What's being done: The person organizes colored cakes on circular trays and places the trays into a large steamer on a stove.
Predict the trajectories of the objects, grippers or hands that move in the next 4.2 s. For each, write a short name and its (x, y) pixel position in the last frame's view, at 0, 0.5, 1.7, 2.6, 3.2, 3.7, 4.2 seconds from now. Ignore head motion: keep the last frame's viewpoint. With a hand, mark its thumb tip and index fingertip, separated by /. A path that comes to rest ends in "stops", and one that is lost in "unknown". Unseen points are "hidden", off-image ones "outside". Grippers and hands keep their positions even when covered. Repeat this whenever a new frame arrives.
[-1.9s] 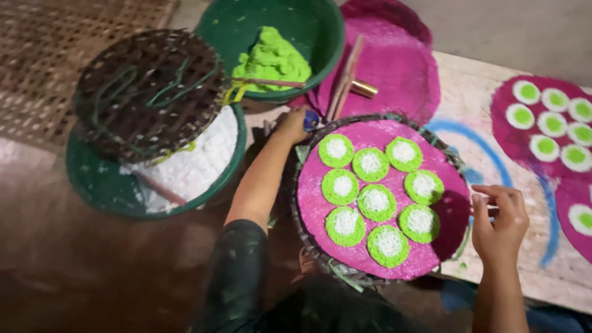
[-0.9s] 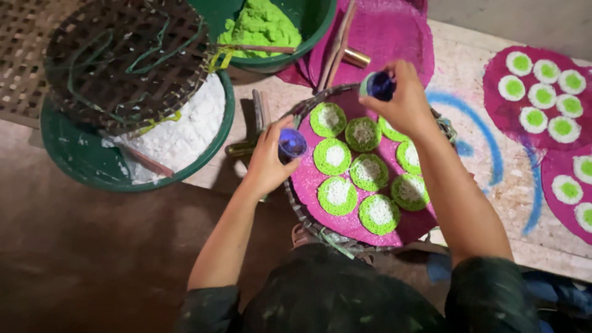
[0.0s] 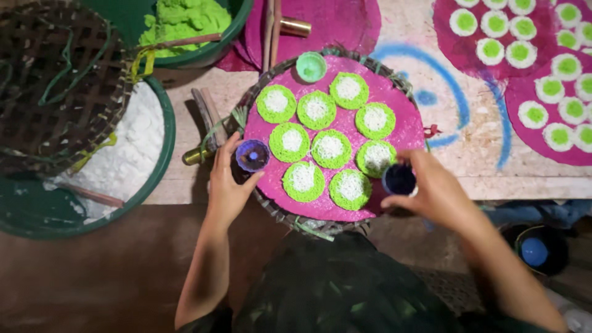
purple plastic cup: (252, 155) (240, 154) stops
navy plastic cup: (400, 179) (371, 193) (371, 193) (371, 193) (371, 193) (371, 193) hidden
mint green plastic cup: (311, 67) (311, 67) (303, 68) (295, 72) (295, 72) (295, 72) hidden
woven bamboo tray with green string: (46, 88) (46, 88) (42, 93) (55, 82) (45, 77) (240, 40) (310, 146)
left hand: (263, 173)/(235, 131) (66, 134)/outside (5, 154)/outside (35, 123)/(2, 122) (61, 91)/(28, 81) (193, 104)/(183, 93) (292, 190)/(289, 178)
right hand: (383, 202)/(399, 152) (401, 191)/(432, 161) (320, 84)/(326, 48) (329, 62)/(332, 34) (367, 71)/(370, 53) (396, 51)/(379, 32) (384, 136)/(384, 115)

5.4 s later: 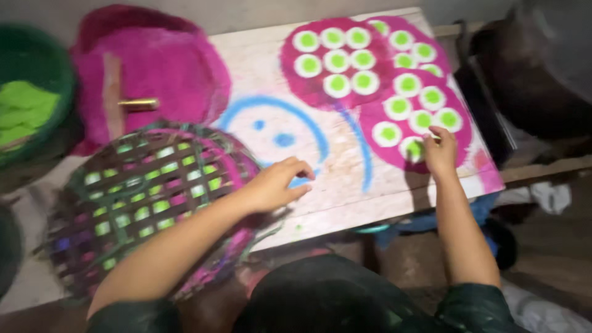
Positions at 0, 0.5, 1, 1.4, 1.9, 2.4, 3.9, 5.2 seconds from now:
bright blue plastic cup: hidden hidden hidden hidden hidden hidden (134, 159) (112, 246)
pink mat with eight white-rimmed cakes: (414, 118) (435, 120) (447, 118) (433, 143) (134, 201) (179, 202) stops
left hand: (305, 189)/(307, 178) (380, 127)/(374, 122) (392, 120)/(391, 106) (352, 134)/(352, 105) (44, 261)/(6, 231) (48, 298)/(17, 285) (120, 178)/(123, 158) (92, 269)/(61, 252)
right hand: (423, 136)/(428, 127) (476, 124)/(484, 125) (500, 100)/(501, 99) (493, 79)/(494, 82) (213, 126)/(214, 127) (241, 145)/(243, 142) (276, 239)/(276, 235) (212, 129)/(212, 122)

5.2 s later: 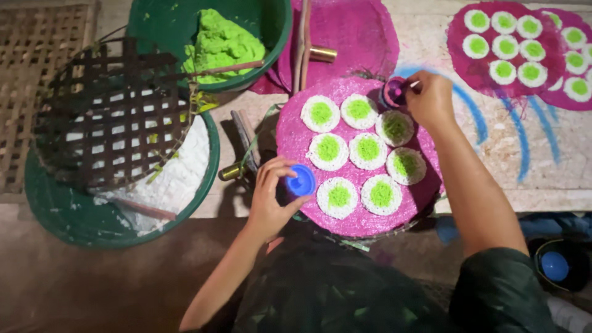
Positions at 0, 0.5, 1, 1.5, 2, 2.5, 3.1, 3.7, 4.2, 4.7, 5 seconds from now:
navy plastic cup: hidden hidden hidden (430, 201) (422, 201) (447, 156) hidden hidden hidden hidden hidden
bright blue plastic cup: (299, 181) (297, 173) (297, 173) (300, 135) (277, 84) (275, 93) (302, 175) (305, 183) stops
blackish purple plastic cup: (389, 97) (384, 90) (384, 90) (393, 25) hidden hidden (382, 70) (378, 91) stops
maroon plastic cup: (397, 90) (440, 126) (428, 135) (467, 64) hidden hidden (439, 111) (427, 125) (429, 129) (434, 187) (425, 195)
woven bamboo tray with green string: hidden hidden (421, 212) (456, 177) (491, 103) (494, 102) (433, 215) (426, 212) hidden hidden hidden
pink mat with eight white-rimmed cakes: (359, 155) (359, 155) (359, 155) (379, 97) (370, 38) (364, 44) (365, 143) (361, 153) stops
left hand: (308, 197)/(293, 176) (293, 179)/(274, 153) (284, 155)/(286, 147) (278, 113)/(282, 96) (260, 66)/(266, 44) (255, 77)/(261, 56) (284, 152)/(283, 129) (286, 164)/(282, 144) (287, 181)/(276, 148) (170, 171)/(145, 146) (43, 159)/outside
right hand: (408, 89)/(408, 81) (451, 116)/(450, 109) (445, 170)/(443, 176) (492, 114)/(491, 122) (429, 204)/(433, 195) (458, 157)/(464, 151) (451, 190)/(445, 168) (440, 198)/(437, 191) (431, 145)/(453, 128) (418, 186)/(449, 156) (434, 182)/(466, 172)

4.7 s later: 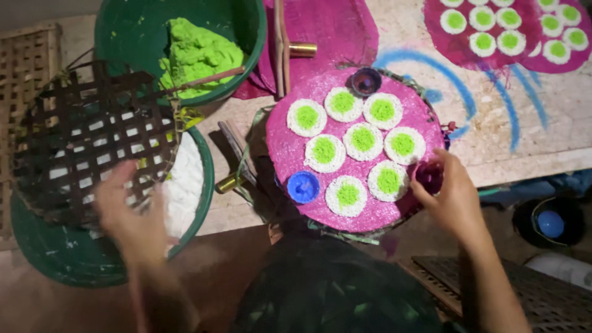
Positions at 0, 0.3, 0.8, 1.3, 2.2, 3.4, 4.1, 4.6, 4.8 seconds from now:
maroon plastic cup: (429, 175) (421, 184) (421, 184) (421, 184) hidden hidden hidden hidden hidden
woven bamboo tray with yellow ties: (95, 145) (95, 145) (75, 124) (288, 95) (379, 158) (418, 215) stops
dark pink frayed mat with eight cakes: (481, 22) (481, 22) (481, 22) (481, 22) (481, 22) (472, 49) outside (408, 132) (372, 152)
left hand: (161, 193)/(131, 171) (24, 193)/outside outside (162, 128)/(143, 98) (289, 198)/(275, 182) (455, 73)/(448, 65) (511, 19)/outside (358, 208)/(349, 163) (314, 217)/(305, 181)
right hand: (414, 178)/(441, 144) (430, 172)/(460, 159) (356, 157)/(366, 139) (402, 127)/(409, 87) (451, 151)/(454, 125) outside outside (439, 21)/(438, 23) (396, 60)/(397, 60)

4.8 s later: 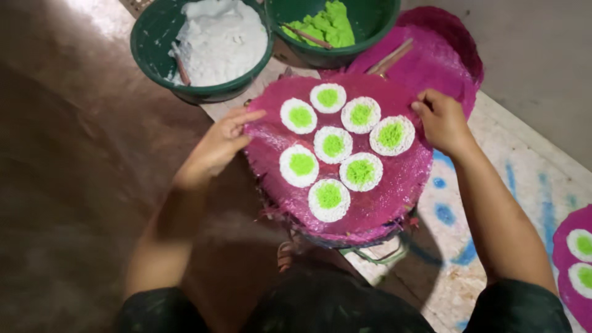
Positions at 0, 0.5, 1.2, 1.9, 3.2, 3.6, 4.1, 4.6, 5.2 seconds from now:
dark pink frayed mat with eight cakes: (337, 151) (332, 140) (330, 140) (330, 143) (331, 142) (331, 142) (331, 142) hidden hidden
pink mat with nine white-rimmed cakes: (576, 264) (576, 264) (576, 264) (576, 264) (549, 244) (559, 246) (569, 205) (351, 133) (351, 150)
left hand: (251, 141)/(266, 113) (258, 116)/(266, 113) (253, 115)/(260, 108) (252, 119)/(253, 110) (465, 216)/(457, 200) (487, 211)/(499, 198) (472, 189)/(490, 158) (257, 113)/(268, 82) (252, 125)/(255, 126)
right hand: (415, 104)/(417, 106) (424, 143)/(424, 147) (417, 154)/(425, 145) (416, 160)/(424, 149) outside outside outside (445, 85)/(442, 98) (448, 159)/(457, 155)

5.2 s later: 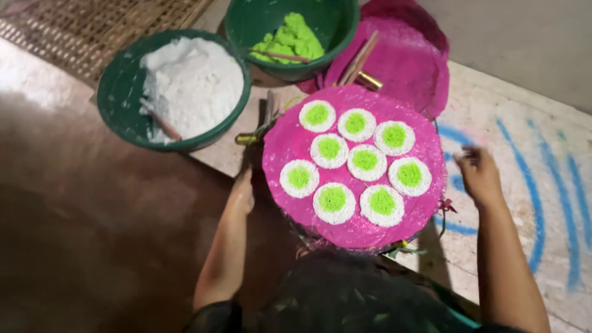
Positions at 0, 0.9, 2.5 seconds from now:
pink mat with nine white-rimmed cakes: (356, 166) (353, 163) (488, 195)
tray stack with green-rimmed cakes on a pink mat: hidden (347, 248) (376, 294)
left hand: (248, 165)/(250, 163) (259, 147)/(268, 147) unknown
right hand: (456, 158)/(462, 151) (462, 207)/(461, 197) outside

